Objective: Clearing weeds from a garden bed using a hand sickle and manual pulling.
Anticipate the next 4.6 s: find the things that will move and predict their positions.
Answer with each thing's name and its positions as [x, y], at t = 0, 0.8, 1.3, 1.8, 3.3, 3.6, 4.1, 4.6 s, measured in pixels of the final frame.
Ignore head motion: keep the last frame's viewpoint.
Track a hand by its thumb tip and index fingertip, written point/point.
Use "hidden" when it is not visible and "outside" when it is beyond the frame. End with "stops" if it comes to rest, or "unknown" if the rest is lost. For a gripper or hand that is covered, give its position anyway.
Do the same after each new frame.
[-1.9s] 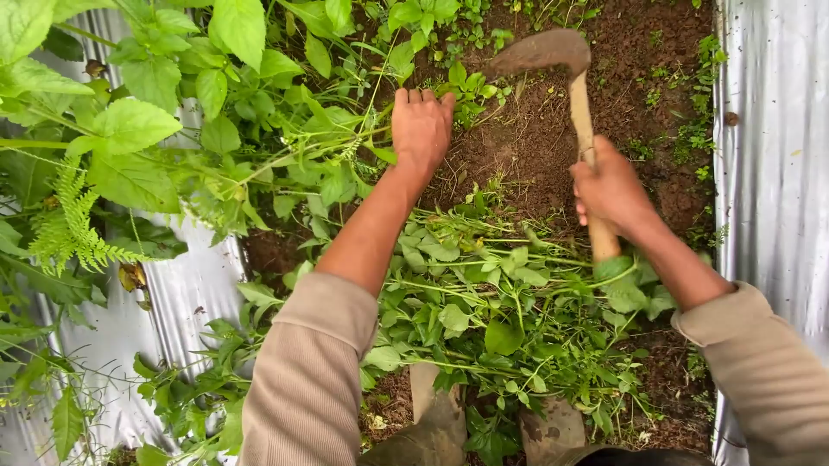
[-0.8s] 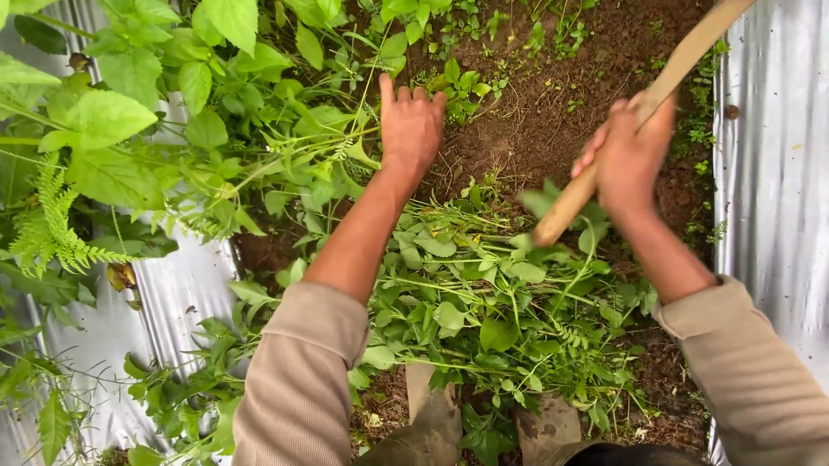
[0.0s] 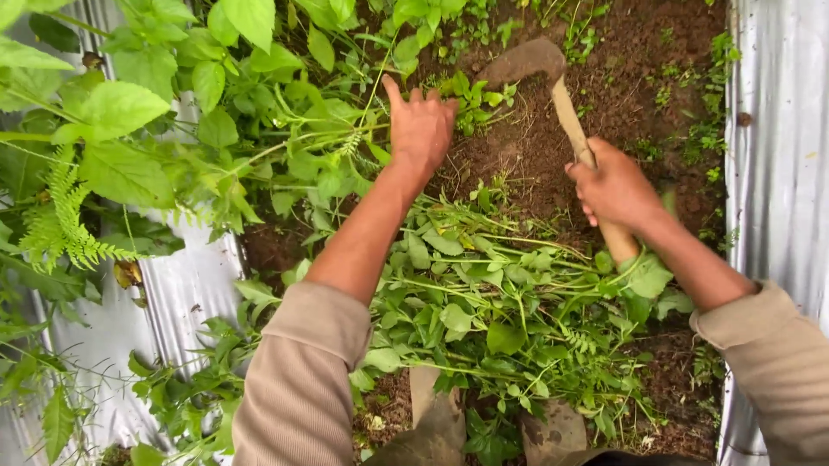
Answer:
sickle with wooden handle: [576, 136] [631, 106] [671, 107] [600, 143] [532, 88] [516, 105] [605, 99] [605, 120]
bunch of long-stemmed leafy weeds: [356, 132] [364, 155] [358, 155] [352, 155] [357, 182] [377, 200] [345, 200] [339, 196]
left hand: [444, 127]/[451, 107] [435, 137]/[460, 115] [431, 142]/[458, 117] [412, 154]/[448, 135] [401, 142]/[414, 143] [433, 168]/[448, 181] [408, 188]/[400, 188] [416, 181]/[404, 191]
right hand: [573, 169]/[572, 167] [618, 143]/[616, 133] [634, 134]/[644, 122] [601, 193]/[602, 182] [537, 123]/[531, 115] [524, 138]/[524, 136] [583, 124]/[588, 116] [584, 142]/[580, 137]

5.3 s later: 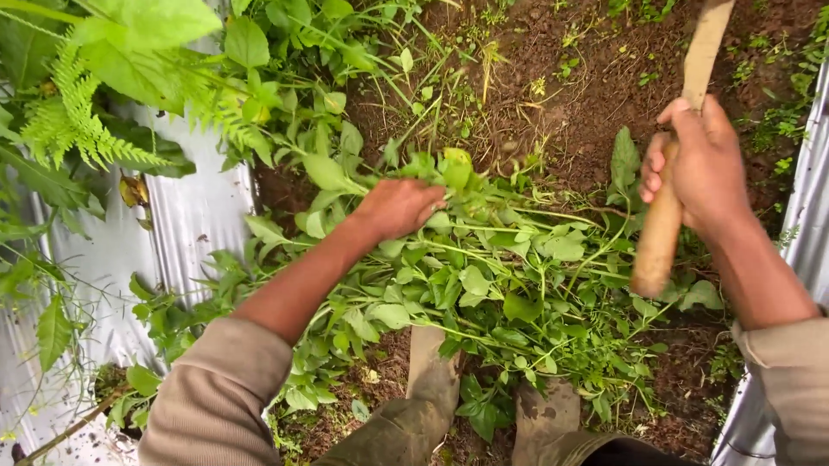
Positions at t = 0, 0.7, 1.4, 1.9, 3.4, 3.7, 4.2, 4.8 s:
sickle with wooden handle: [693, 97] [701, 121] [659, 146] [682, 84] [588, 88] [603, 70] [591, 103] [574, 79]
bunch of long-stemmed leafy weeds: [363, 192] [384, 210] [386, 229] [386, 229] hidden hidden hidden hidden
left hand: [426, 199]/[431, 207] [479, 222]/[482, 189] [483, 255]/[481, 220] [455, 243]/[460, 200] [461, 56]/[447, 55] [456, 58]/[448, 54] [450, 69]/[448, 65] [446, 91]/[427, 89]
right hand: [674, 103]/[661, 119] [676, 135]/[667, 138] [647, 172]/[645, 181] [660, 111]/[666, 118] [573, 122]/[578, 120] [581, 97]/[587, 98] [579, 131]/[575, 133] [568, 117]/[563, 108]

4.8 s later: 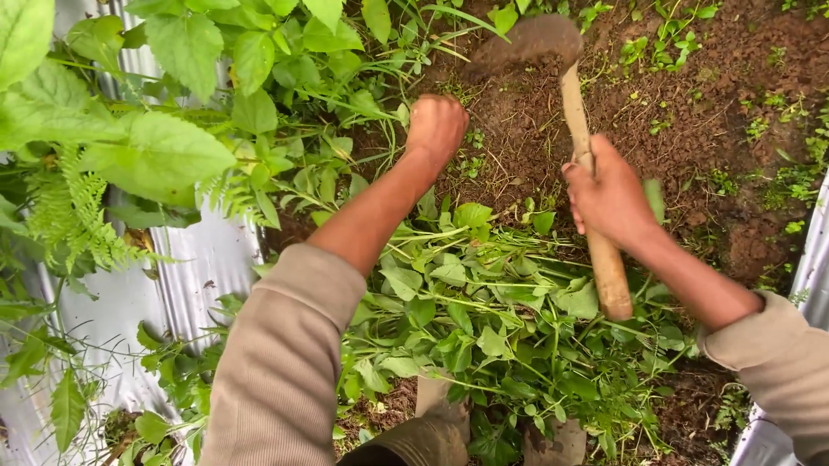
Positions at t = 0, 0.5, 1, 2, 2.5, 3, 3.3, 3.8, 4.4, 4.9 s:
sickle with wooden handle: [580, 136] [612, 114] [602, 124] [631, 156] [600, 174] [610, 165] [593, 188] [607, 208] [636, 197] [599, 240]
left hand: [449, 122]/[430, 121] [454, 124]/[435, 129] [421, 152]/[426, 167] [484, 209]/[468, 152] [504, 170]/[496, 117] [446, 163]/[442, 150] [456, 168]/[451, 165] [445, 184]/[455, 180] [429, 192]/[447, 196] [454, 204]/[447, 187]
right hand: [574, 173]/[569, 163] [593, 144]/[587, 135] [583, 144]/[582, 142] [622, 184]/[615, 183] [594, 202]/[588, 206] [604, 196]/[598, 201] [596, 224]/[600, 233] [611, 244]/[610, 237] [641, 241]/[641, 239] [611, 282]/[623, 294]

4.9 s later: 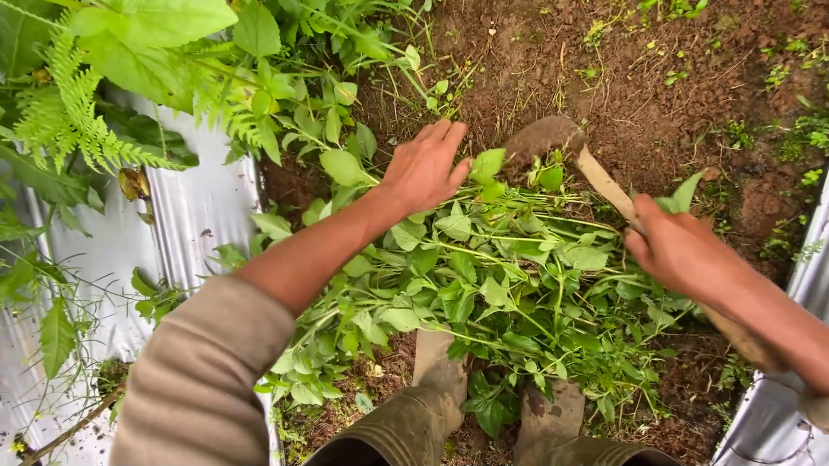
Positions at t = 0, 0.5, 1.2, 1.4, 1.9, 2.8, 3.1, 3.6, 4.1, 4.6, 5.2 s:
sickle with wooden handle: [617, 198] [674, 128] [648, 108] [608, 109] [580, 130] [537, 144] [565, 114] [604, 169] [642, 94] [614, 99] [594, 81]
left hand: [467, 161]/[460, 144] [488, 215]/[469, 189] [459, 115]/[442, 72] [436, 127]/[434, 92] [432, 134]/[416, 132] [411, 128]/[406, 145] [411, 166]/[418, 179] [428, 182]/[432, 155] [436, 125]/[475, 70] [419, 99]/[431, 52] [418, 99]/[429, 72]
right hand: [628, 240]/[639, 252] [670, 173]/[686, 171] [632, 127]/[624, 127] [590, 127]/[585, 125] [579, 168]/[582, 168] [552, 166]/[549, 162] [555, 137]/[552, 134] [634, 209]/[639, 216] [626, 116]/[621, 113] [604, 120]/[598, 123] [580, 110]/[577, 102]

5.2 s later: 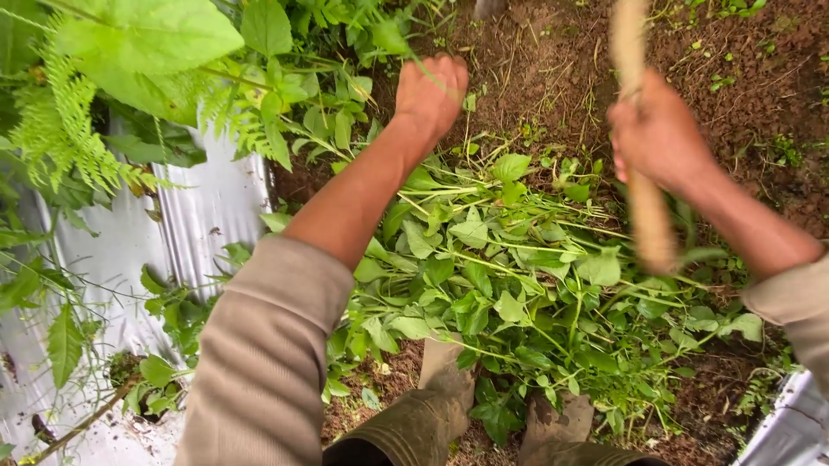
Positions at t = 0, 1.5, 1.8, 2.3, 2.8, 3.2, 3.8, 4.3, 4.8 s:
sickle with wooden handle: [631, 84] [644, 169] [599, 183] [600, 260] [610, 264] [597, 133] outside outside [409, 21]
pile of cut leafy weeds: [508, 285] [508, 285] [504, 283] [496, 298] [488, 299] [498, 280] stops
left hand: [436, 93]/[449, 64] [470, 207]/[458, 175] [476, 203]/[464, 159] [466, 247]/[449, 218] [457, 263]/[445, 230] [418, 175]/[402, 128] [321, 127]/[317, 68] [335, 142]/[333, 88] [315, 159]/[317, 92]
right hand: [613, 115]/[610, 106] [658, 219]/[666, 233] [604, 222]/[603, 213] [610, 303]/[621, 311] [635, 312]/[635, 314] [626, 177]/[632, 175] outside outside [415, 38]/[407, 37]

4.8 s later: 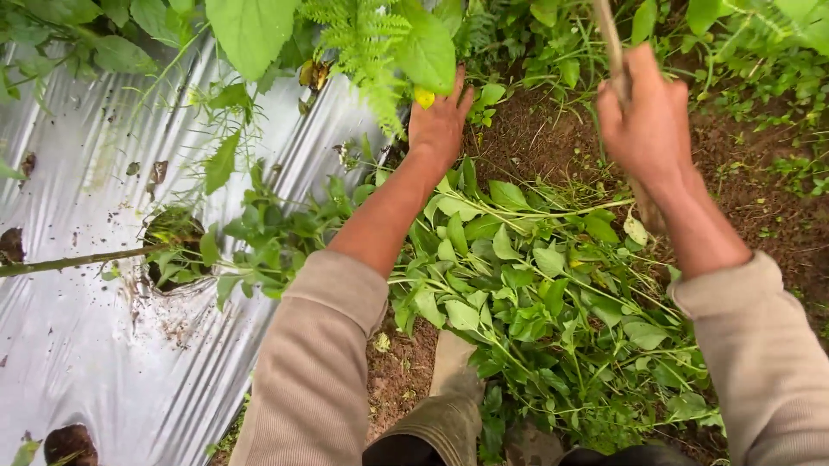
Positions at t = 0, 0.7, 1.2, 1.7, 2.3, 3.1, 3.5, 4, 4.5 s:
sickle with wooden handle: [619, 78] [674, 57] [660, 58] [636, 79] [578, 104] [592, 105] [571, 108] [578, 112] [550, 121]
bunch of tall weeds with fern: [369, 52] [437, 44] [317, 95] [353, 215] [378, 196] [395, 189] [402, 189] [416, 192] [396, 188]
left hand: [439, 137]/[473, 88] [502, 47]/[557, 15] [466, 112]/[422, 56] [442, 148]/[423, 131] [449, 153]/[440, 135] [448, 153]/[458, 125] [464, 161]/[462, 150] [477, 173]/[484, 156] [463, 165]/[463, 154]
right hand: [613, 91]/[612, 87] [657, 57]/[671, 34] [643, 64]/[652, 54] [620, 91]/[628, 80] [561, 124]/[561, 109] [565, 124]/[573, 115] [556, 139]/[552, 123] [565, 139]/[561, 129] [549, 156]/[544, 146]

